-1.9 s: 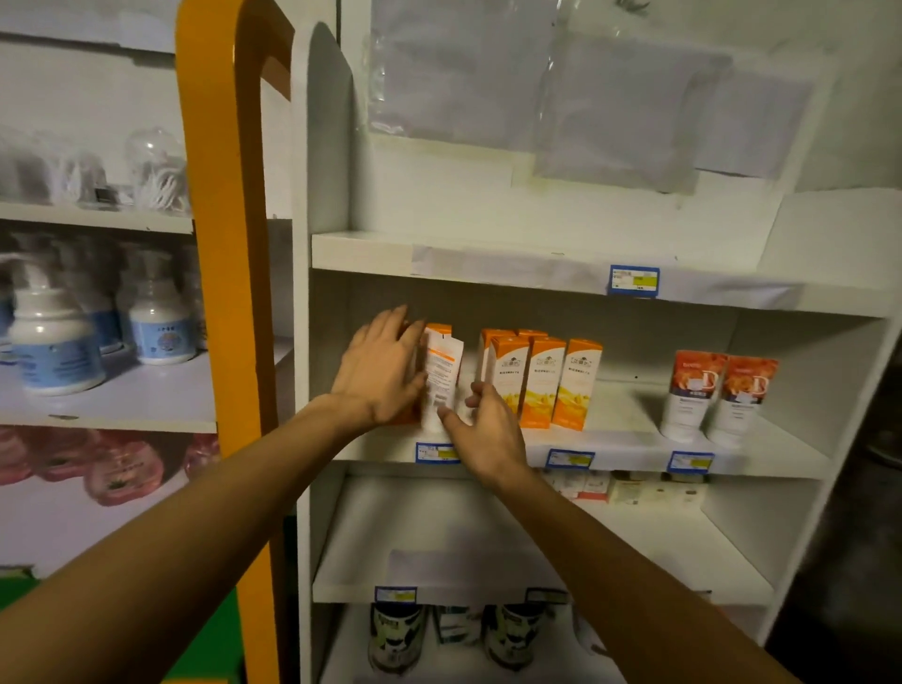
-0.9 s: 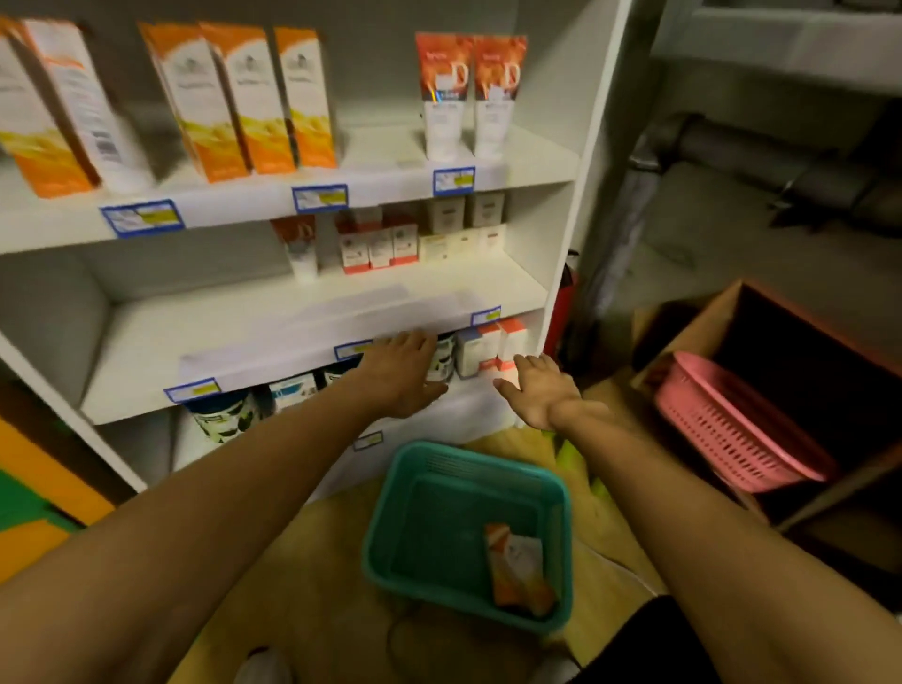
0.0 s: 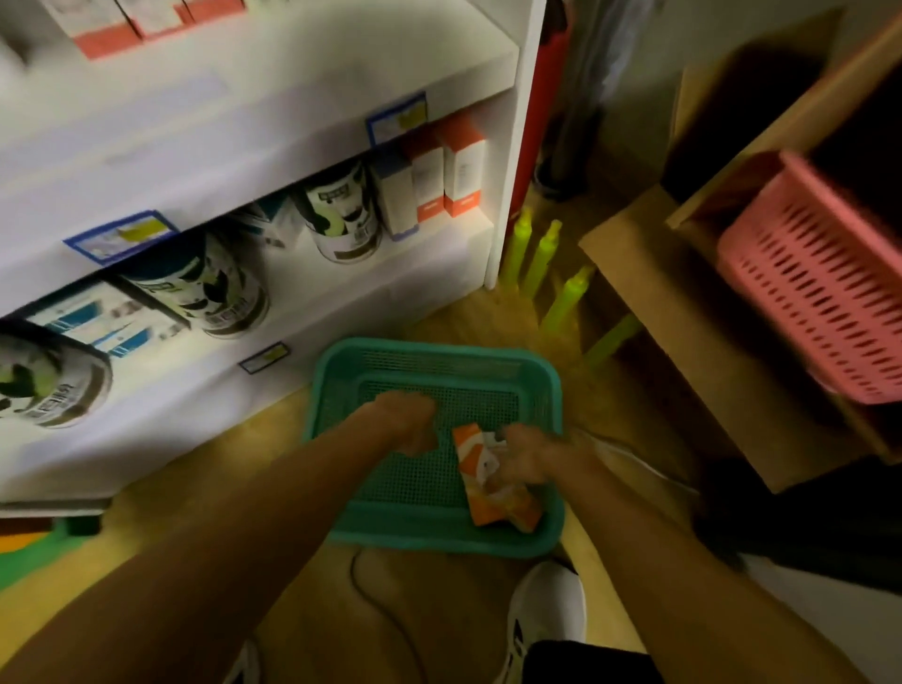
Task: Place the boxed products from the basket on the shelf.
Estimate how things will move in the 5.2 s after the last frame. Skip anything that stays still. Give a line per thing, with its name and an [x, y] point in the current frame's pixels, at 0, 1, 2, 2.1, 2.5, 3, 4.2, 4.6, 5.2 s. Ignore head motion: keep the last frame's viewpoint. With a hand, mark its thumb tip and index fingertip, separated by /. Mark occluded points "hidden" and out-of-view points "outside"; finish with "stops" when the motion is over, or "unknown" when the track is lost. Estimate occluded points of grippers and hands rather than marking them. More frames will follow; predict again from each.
orange and white box: [475, 475] [482, 486] [346, 435] [297, 430] outside hidden hidden hidden hidden
orange and white box: [516, 499] [512, 452] [420, 381] [379, 368] outside hidden hidden hidden hidden
left hand: [439, 439]/[431, 413] [473, 453]/[474, 430] [350, 398]/[349, 372] [296, 385]/[292, 356] outside unknown
right hand: [485, 489]/[498, 445] [491, 448]/[500, 439] [401, 389]/[433, 331] [346, 376]/[389, 310] outside unknown

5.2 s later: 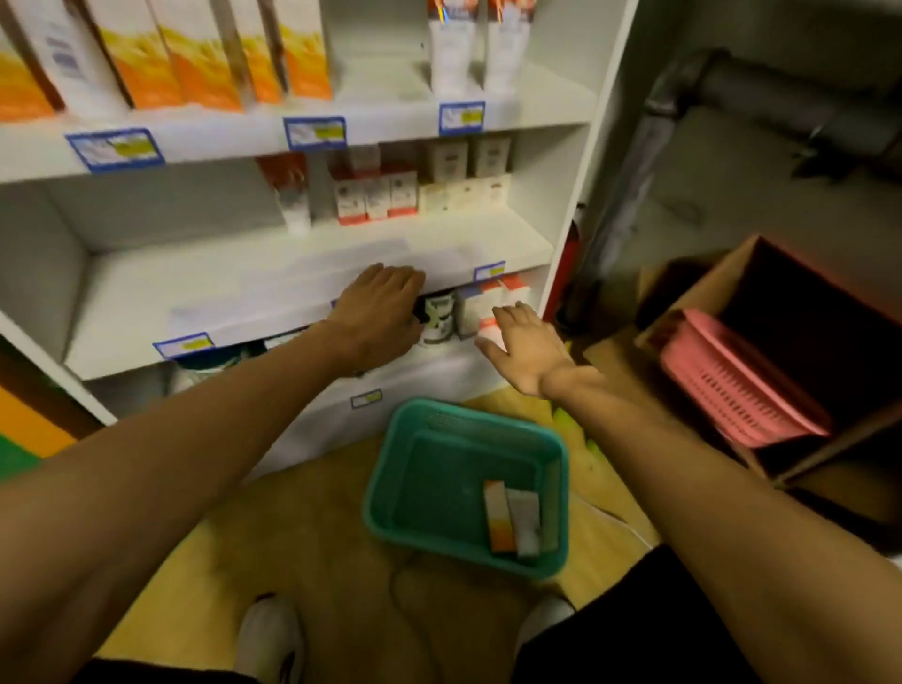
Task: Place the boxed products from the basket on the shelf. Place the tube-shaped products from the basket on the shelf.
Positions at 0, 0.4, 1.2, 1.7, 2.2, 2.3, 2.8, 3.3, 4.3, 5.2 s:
white tube with orange stripe: [524, 522] [524, 522] [525, 527] [525, 525] [513, 450] [508, 435] [488, 319] [431, 144] outside outside
orange and white box: [498, 516] [498, 516] [502, 510] [498, 511] [484, 437] [481, 425] [429, 326] [351, 180] outside outside
left hand: [423, 324]/[420, 275] [465, 444]/[463, 418] [495, 506]/[493, 481] [495, 501]/[490, 487] [489, 435]/[482, 418] [486, 422]/[478, 405] [444, 314]/[429, 297] [392, 168]/[367, 149] outside outside
right hand: [480, 337]/[498, 305] [531, 453]/[540, 429] [517, 519]/[520, 492] [518, 504]/[524, 493] [515, 437]/[518, 434] [511, 419]/[514, 420] [489, 300]/[496, 297] [448, 130]/[460, 123] outside outside

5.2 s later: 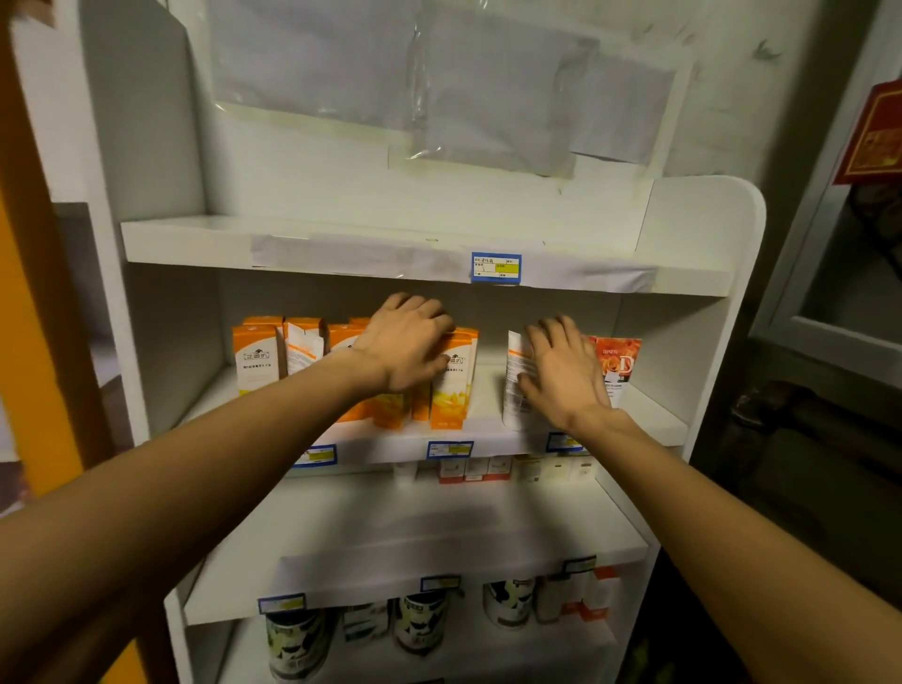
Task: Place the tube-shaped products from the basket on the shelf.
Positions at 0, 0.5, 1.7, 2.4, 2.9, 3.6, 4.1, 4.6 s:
white tube with orange stripe: [303, 348] [303, 348] [314, 387] [481, 414] [499, 385] [488, 377] [484, 374] [479, 370]
left hand: [454, 355]/[453, 323] [354, 325]/[353, 303] [260, 369]/[249, 300] [403, 372]/[406, 319] [444, 370]/[446, 320] [440, 358]/[438, 314] [347, 340]/[340, 299] [268, 355]/[260, 303]
right hand: [521, 374]/[530, 326] [407, 361]/[413, 318] [324, 334]/[335, 324] [501, 372]/[500, 370] [525, 344]/[524, 341] [501, 353]/[519, 324] [432, 338]/[437, 312] [305, 338]/[313, 296]

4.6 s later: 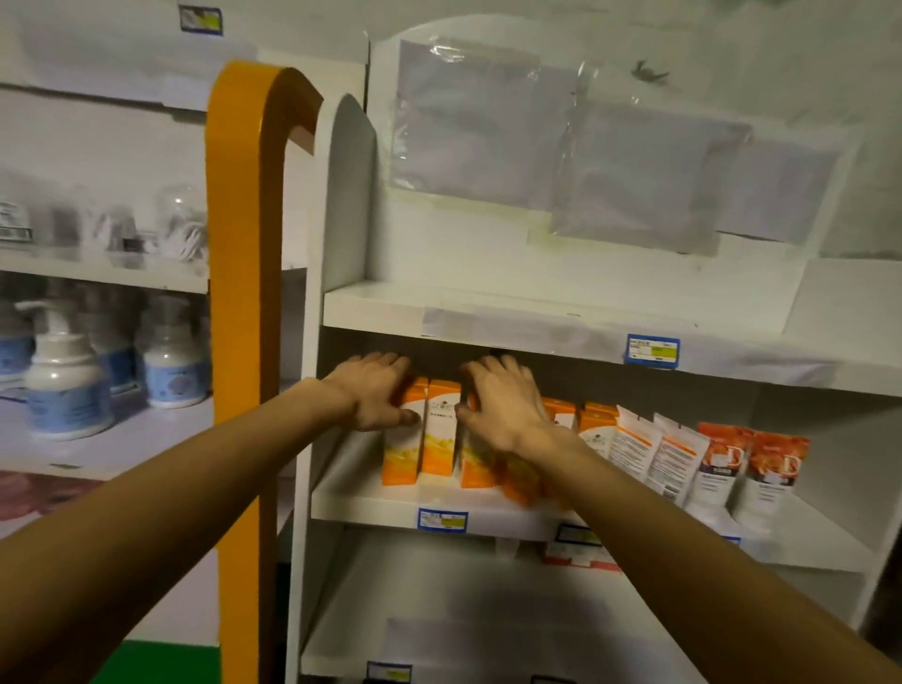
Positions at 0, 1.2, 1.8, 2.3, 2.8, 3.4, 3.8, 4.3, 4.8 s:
orange and white box: [403, 440] [360, 435] [356, 436] [350, 440] [338, 439] [338, 439] stops
orange and white box: [440, 427] [411, 426] [406, 425] [388, 427] [378, 429] [377, 428] [378, 427] [383, 382] [383, 382]
left hand: [420, 416]/[411, 364] [367, 426]/[365, 391] [360, 423]/[377, 362] [362, 419]/[365, 378] [350, 417]/[352, 378] [342, 417]/[349, 379] [344, 419]/[353, 376] [363, 429]/[376, 362] [360, 432]/[365, 380]
right hand: [456, 404]/[463, 363] [418, 397]/[417, 373] [410, 406]/[426, 373] [393, 412]/[398, 396] [366, 441]/[380, 419] [363, 436]/[374, 416] [375, 461]/[378, 418] [452, 403]/[436, 368] [485, 439]/[480, 391]

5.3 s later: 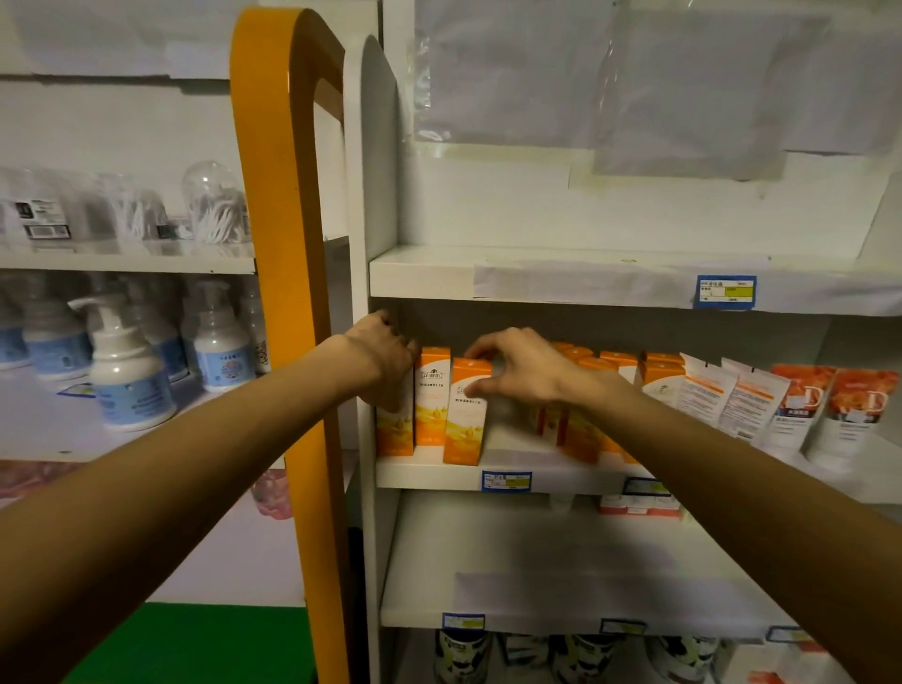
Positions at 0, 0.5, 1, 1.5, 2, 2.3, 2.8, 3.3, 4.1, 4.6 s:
orange and white box: [467, 410] [444, 407] [431, 404] [428, 404] [437, 407] stops
orange and white box: [554, 346] [554, 346] [554, 346] [554, 346] [554, 346] [554, 346] [554, 346] [548, 386] [498, 389] [473, 389]
orange and white box: [568, 385] [568, 385] [568, 385] [568, 385] [568, 385] [568, 385] [568, 385] [568, 385] [551, 394] [531, 397]
left hand: [406, 402]/[415, 342] [407, 397]/[416, 345] [413, 395]/[423, 331] [418, 393]/[418, 343] [429, 401]/[425, 340] [482, 383]/[469, 317] [549, 378]/[550, 328] [554, 365]/[547, 343] [493, 364]/[490, 347] [469, 358]/[472, 343]
right hand: [467, 390]/[466, 355] [437, 400]/[449, 364] [420, 404]/[439, 370] [418, 411]/[446, 368] [490, 383]/[488, 343] [547, 381]/[552, 338] [569, 383]/[570, 344] [567, 369]/[576, 346] [528, 363]/[541, 344] [516, 375]/[517, 343]

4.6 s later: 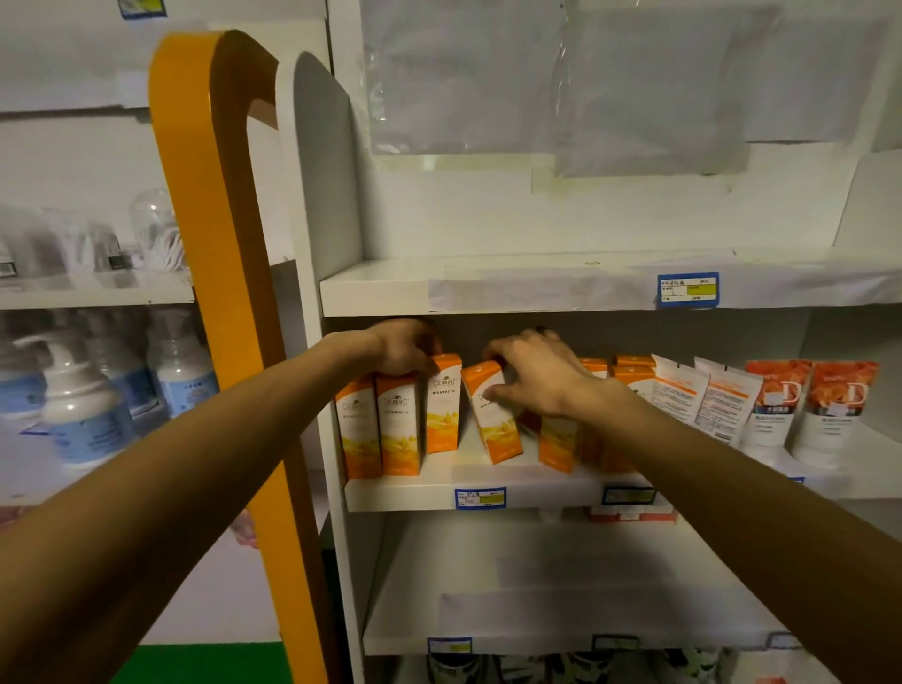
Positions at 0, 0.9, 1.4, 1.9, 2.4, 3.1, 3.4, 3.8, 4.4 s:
orange and white box: [560, 437] [560, 437] [560, 437] [560, 437] [560, 437] [560, 437] [560, 437] [560, 437] [577, 421]
orange and white box: [443, 403] [432, 399] [433, 364] [433, 364] [433, 364] [433, 364] [433, 364] hidden hidden
orange and white box: [492, 412] [459, 414] [437, 417] [437, 417] [436, 422] [434, 424] [434, 426] [436, 441] [436, 441]
left hand: [435, 373]/[439, 356] [437, 392]/[421, 356] [426, 410]/[415, 353] [427, 412]/[416, 354] [425, 412]/[418, 355] [423, 413]/[420, 352] [430, 403]/[419, 344] [494, 392]/[492, 331] [566, 410]/[556, 364]
right hand: [482, 387]/[484, 354] [444, 392]/[460, 346] [434, 400]/[443, 373] [444, 420]/[451, 382] [442, 420]/[450, 386] [440, 424]/[450, 391] [449, 418]/[465, 371] [546, 383]/[537, 341] [577, 409]/[588, 364]

